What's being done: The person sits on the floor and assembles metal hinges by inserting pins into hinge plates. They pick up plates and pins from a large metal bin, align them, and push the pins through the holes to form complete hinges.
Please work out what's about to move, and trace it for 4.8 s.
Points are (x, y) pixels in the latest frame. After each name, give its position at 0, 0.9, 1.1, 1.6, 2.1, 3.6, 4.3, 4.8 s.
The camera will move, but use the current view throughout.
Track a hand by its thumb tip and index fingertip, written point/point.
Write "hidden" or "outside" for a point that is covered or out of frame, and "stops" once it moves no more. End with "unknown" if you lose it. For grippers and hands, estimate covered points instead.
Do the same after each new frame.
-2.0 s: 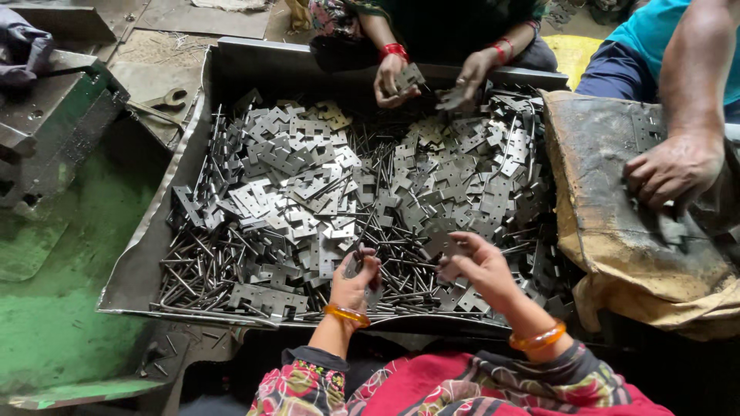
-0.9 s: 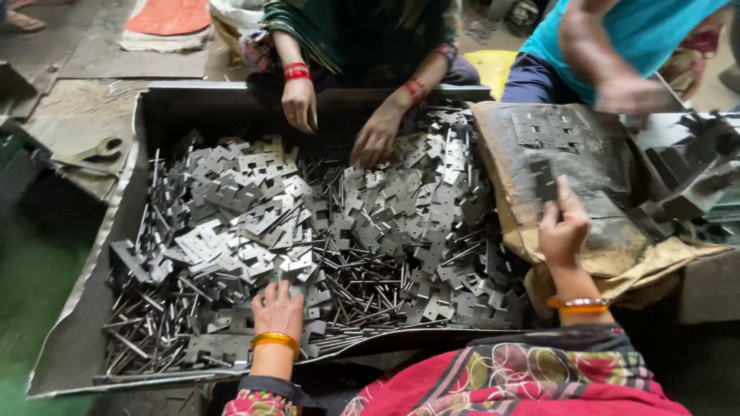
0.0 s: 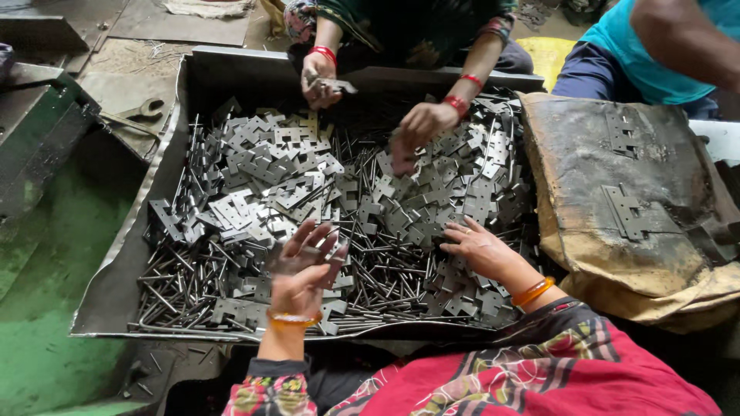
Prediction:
steel hinge plate: (301, 263) (276, 270) (258, 289) (384, 293) (589, 188) hidden hidden hidden
steel hinge plate: hidden hidden (454, 251) (389, 296) (593, 190) hidden hidden hidden
steel hinge plate: hidden hidden hidden hidden hidden (475, 254) (395, 274) hidden
left hand: (325, 266)/(317, 228) (291, 258)/(298, 256) (258, 266)/(262, 261) (356, 268)/(383, 261) (355, 273)/(353, 271) (383, 271)/(384, 268) (368, 255)/(395, 258) (330, 254)/(330, 254)
right hand: (473, 253)/(442, 245) (464, 253)/(439, 241) (447, 254)/(442, 242) (393, 309)/(381, 271) (593, 203)/(610, 180) (478, 269)/(479, 246) (398, 302)/(382, 275) unknown

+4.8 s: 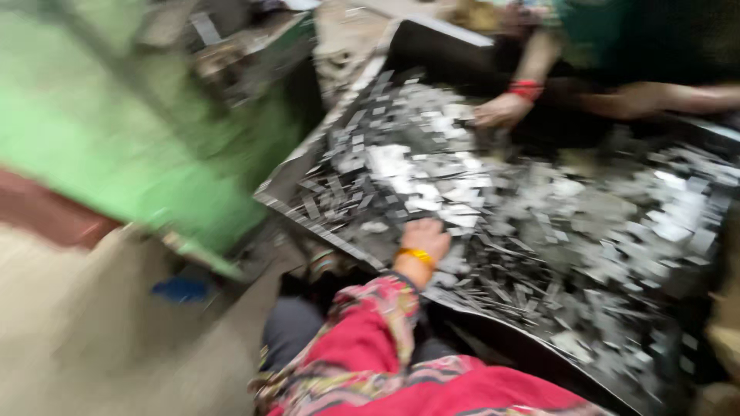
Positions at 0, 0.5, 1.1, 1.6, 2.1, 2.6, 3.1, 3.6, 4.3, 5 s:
steel hinge plate: hidden hidden hidden (459, 231) (503, 269) (517, 286) (652, 311) outside hidden hidden
steel hinge plate: hidden hidden hidden (587, 289) (627, 314) (524, 293) (661, 318) outside hidden hidden
steel hinge plate: hidden hidden hidden hidden hidden hidden hidden (445, 215) (440, 245) (627, 292)
steel hinge plate: hidden hidden hidden hidden hidden hidden hidden (592, 303) (674, 313) (630, 305)
left hand: (444, 243)/(443, 243) (424, 253)/(423, 252) (478, 299)/(470, 285) (485, 234)/(477, 225) (509, 277)/(514, 276) (532, 289)/(523, 287) (467, 278)/(467, 265) (459, 222)/(467, 220) (451, 248)/(456, 247) (496, 302)/(479, 281)

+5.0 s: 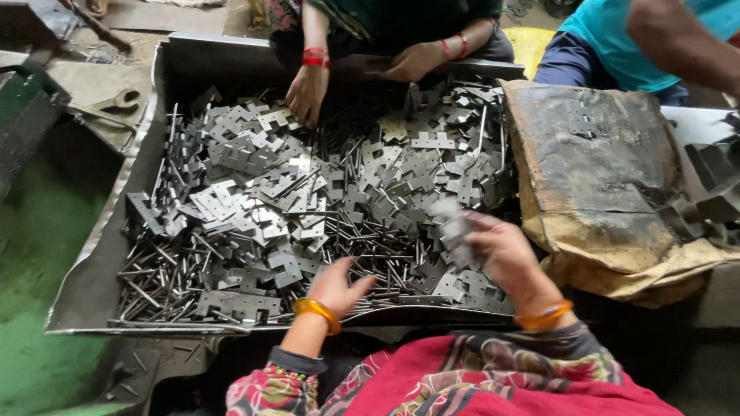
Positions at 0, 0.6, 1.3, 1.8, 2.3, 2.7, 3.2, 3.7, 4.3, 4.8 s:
steel hinge plate: (451, 226) (576, 199) (576, 199) hidden hidden hidden hidden hidden hidden hidden
steel hinge plate: (457, 236) (584, 200) (584, 200) hidden hidden hidden hidden hidden hidden hidden
steel hinge plate: hidden (283, 265) (358, 282) (292, 226) (247, 280) (267, 287) (257, 295) (338, 272) (562, 185) (575, 202)
steel hinge plate: hidden hidden (465, 223) (391, 250) hidden hidden hidden hidden hidden hidden
steel hinge plate: hidden hidden hidden hidden hidden hidden hidden (351, 266) (565, 187) (584, 203)
steel hinge plate: hidden hidden hidden hidden hidden hidden hidden hidden (270, 258) (292, 260)
left hand: (372, 281)/(354, 268) (321, 288)/(313, 275) (365, 289)/(361, 276) (286, 252)/(277, 238) (257, 264)/(256, 242) (290, 263)/(288, 252) (274, 265)/(276, 254) (380, 265)/(370, 252) (294, 279)/(293, 270) (282, 243)/(281, 231)
right hand: (471, 236)/(462, 214) (462, 253)/(473, 246) (499, 220)/(493, 209) (407, 258)/(396, 243) (401, 257)/(399, 241) (392, 264)/(380, 251) (400, 263)/(391, 252) (391, 281)/(379, 254) (562, 200)/(572, 175) (397, 218)/(401, 199)

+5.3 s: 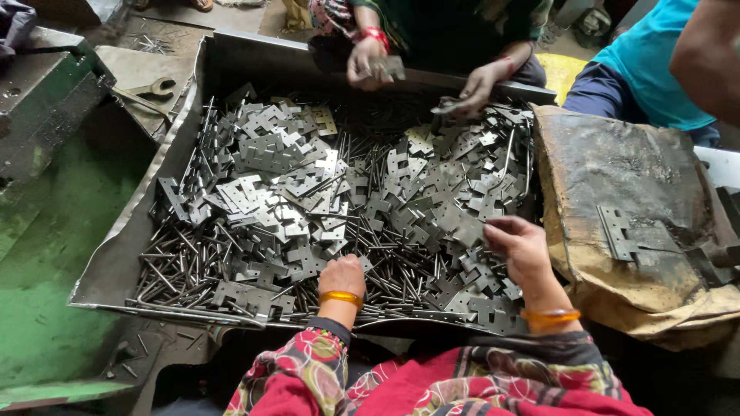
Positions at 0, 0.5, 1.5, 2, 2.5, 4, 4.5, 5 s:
steel hinge plate: (362, 265) (344, 259) (612, 193) (608, 223) (608, 223) hidden hidden hidden
steel hinge plate: (472, 231) (434, 263) (615, 195) (616, 225) (616, 225) hidden hidden hidden
steel hinge plate: hidden hidden hidden hidden (354, 239) (583, 198) (626, 232) (626, 232)
steel hinge plate: hidden hidden hidden hidden (403, 220) (585, 201) (632, 235) (632, 235)
left hand: (352, 267)/(349, 265) (349, 243)/(354, 244) (308, 267)/(302, 255) (373, 267)/(369, 265) (357, 259)/(368, 236) (293, 276)/(286, 266) (308, 267)/(314, 264) (332, 245)/(287, 203)
right hand: (489, 226)/(489, 218) (439, 276)/(426, 254) (607, 220)/(620, 190) (423, 223)/(421, 204) (422, 222)/(411, 217) (582, 221)/(589, 186) (469, 236)/(444, 215) (449, 254)/(443, 252)

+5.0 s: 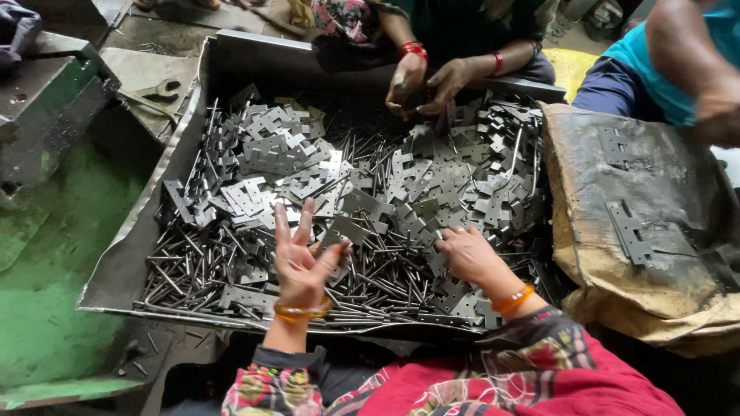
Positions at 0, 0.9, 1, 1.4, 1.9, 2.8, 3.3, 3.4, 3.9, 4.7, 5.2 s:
steel hinge plate: (343, 236) (374, 276) (349, 257) (360, 302) (374, 297) (614, 222) (624, 235) stops
steel hinge plate: hidden hidden hidden hidden (384, 290) (618, 224) (632, 236) stops
steel hinge plate: hidden hidden hidden hidden hidden hidden hidden hidden (294, 251) (293, 271) (249, 293)
left hand: (330, 252)/(284, 210) (365, 279)/(369, 272) (360, 261)/(359, 258) (372, 287)/(376, 277) (335, 276)/(386, 264) (323, 268)/(327, 260) (337, 261)/(339, 257) (340, 258)/(345, 250) (331, 255)/(327, 231) (311, 272)/(311, 254) (269, 276)/(266, 263)
right hand: (452, 256)/(445, 254) (460, 291)/(443, 259) (458, 288)/(443, 259) (447, 281)/(441, 268) (396, 317)/(386, 296) (627, 232)/(621, 202) (426, 238)/(416, 229) (439, 244)/(426, 231) (453, 259)/(426, 231) (462, 250)/(470, 226) (374, 284)/(352, 280)

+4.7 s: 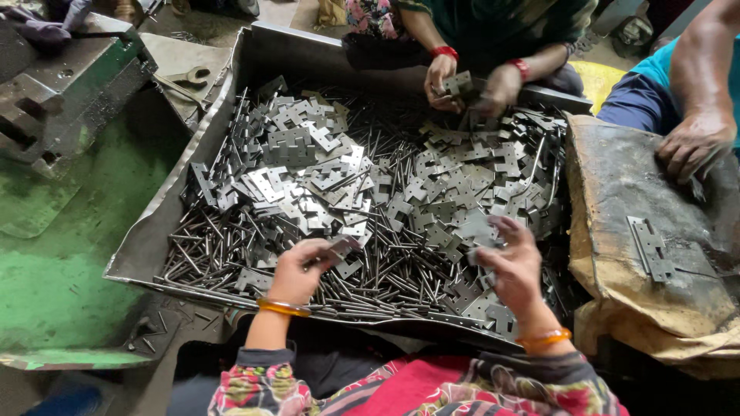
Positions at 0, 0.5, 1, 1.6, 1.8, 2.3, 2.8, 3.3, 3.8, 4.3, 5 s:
steel hinge plate: (335, 251) (287, 270) (329, 303) (337, 308) (368, 284) (710, 231) outside outside hidden hidden hidden
steel hinge plate: hidden hidden (316, 264) (340, 306) (373, 286) (714, 234) outside outside hidden hidden hidden
steel hinge plate: hidden hidden hidden hidden hidden hidden (346, 219) (394, 258) (344, 256) (502, 246) (657, 258)
steel hinge plate: hidden hidden hidden hidden hidden hidden hidden (470, 232) (481, 245) (507, 249) (666, 261)
left hand: (330, 263)/(331, 245) (289, 263)/(287, 249) (342, 261)/(366, 256) (359, 262)/(381, 260) (401, 271)/(402, 268) (305, 281)/(304, 268) (342, 243)/(337, 224) (395, 257)/(395, 252) (349, 233)/(357, 233) (393, 275)/(374, 262) (382, 251)/(387, 255)
right hand: (481, 255)/(490, 232) (388, 282)/(366, 276) (393, 260)/(386, 249) (395, 299)/(387, 266) (415, 304)/(405, 267) (691, 257)/(696, 231) (447, 260)/(455, 241) (477, 237)/(478, 231) (488, 240)/(488, 221) (516, 264)/(512, 238) (434, 244)/(444, 227)

